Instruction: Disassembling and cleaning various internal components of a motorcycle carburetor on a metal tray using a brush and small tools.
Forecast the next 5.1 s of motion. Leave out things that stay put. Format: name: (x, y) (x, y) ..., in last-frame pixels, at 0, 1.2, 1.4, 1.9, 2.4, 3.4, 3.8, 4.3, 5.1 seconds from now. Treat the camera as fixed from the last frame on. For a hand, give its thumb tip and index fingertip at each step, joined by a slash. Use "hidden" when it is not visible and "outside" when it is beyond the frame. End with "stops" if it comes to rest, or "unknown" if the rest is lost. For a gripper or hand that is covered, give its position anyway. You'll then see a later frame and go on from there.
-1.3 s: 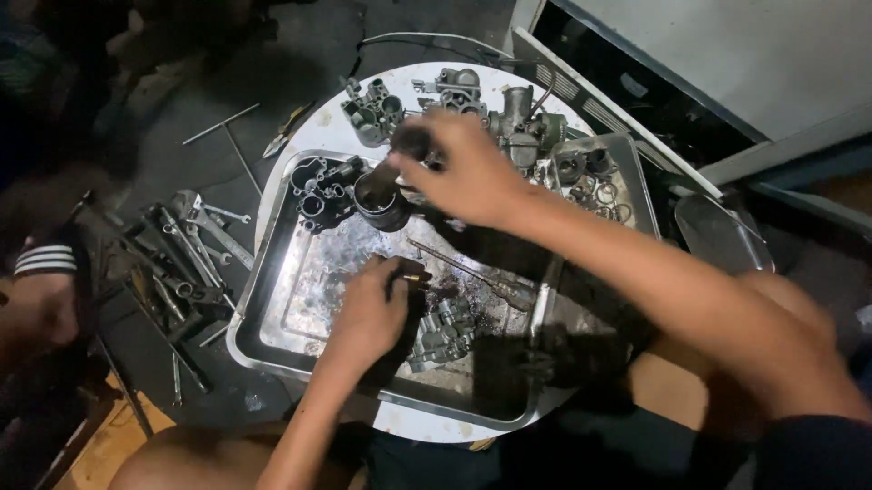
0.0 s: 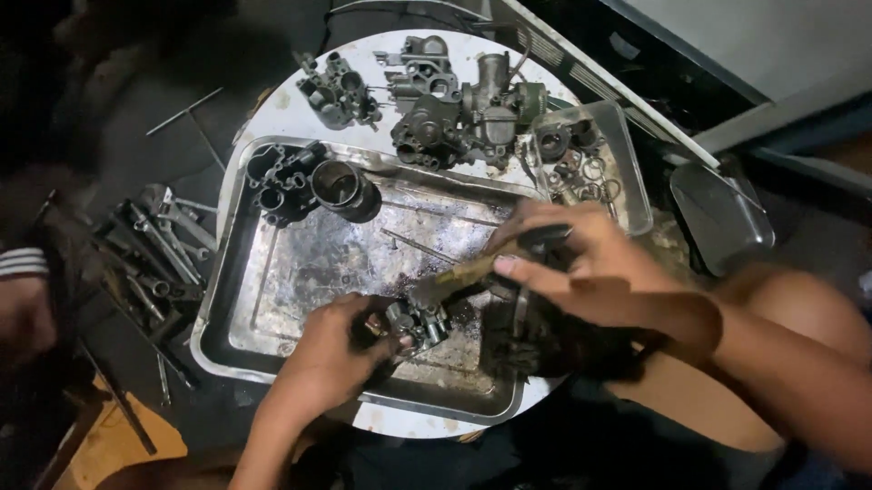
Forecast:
paintbrush with worn yellowish handle: (474, 269) (459, 315) (450, 313) (470, 281) (479, 305) (469, 274) (464, 289) (464, 303) (475, 277)
right hand: (496, 272)/(497, 273) (467, 322)/(462, 316) (461, 319)/(459, 316) (492, 286)/(501, 295) (493, 308)/(505, 315) (491, 285)/(488, 276) (490, 295)/(493, 290) (487, 317)/(480, 313) (499, 293)/(491, 290)

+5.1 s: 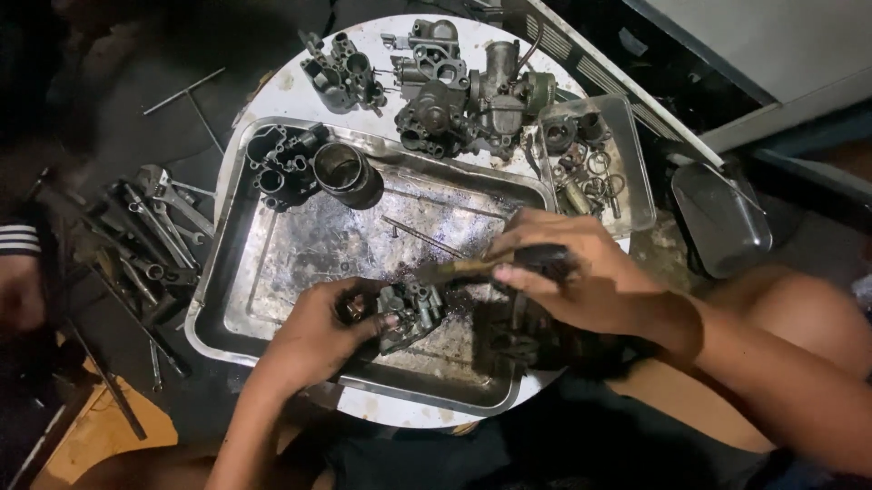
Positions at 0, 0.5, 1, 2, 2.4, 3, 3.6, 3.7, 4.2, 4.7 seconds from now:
paintbrush with worn yellowish handle: (480, 265) (484, 265) (481, 265) (470, 287) (477, 300) (471, 254) (510, 178) (516, 180) (490, 167) (367, 138)
left hand: (386, 323)/(380, 306) (383, 324)/(380, 301) (385, 323)/(384, 295) (381, 324)/(382, 298) (376, 323)/(377, 296) (381, 325)/(380, 297) (374, 325)/(371, 295) (358, 330)/(359, 301) (357, 301)/(346, 279) (365, 293)/(352, 261)
right hand: (504, 283)/(495, 280) (506, 269)/(497, 266) (504, 264)/(499, 260) (507, 282)/(500, 278) (490, 295)/(492, 297) (493, 263)/(491, 265) (535, 170)/(539, 172) (541, 160)/(546, 163) (540, 154)/(551, 138) (387, 126)/(384, 119)

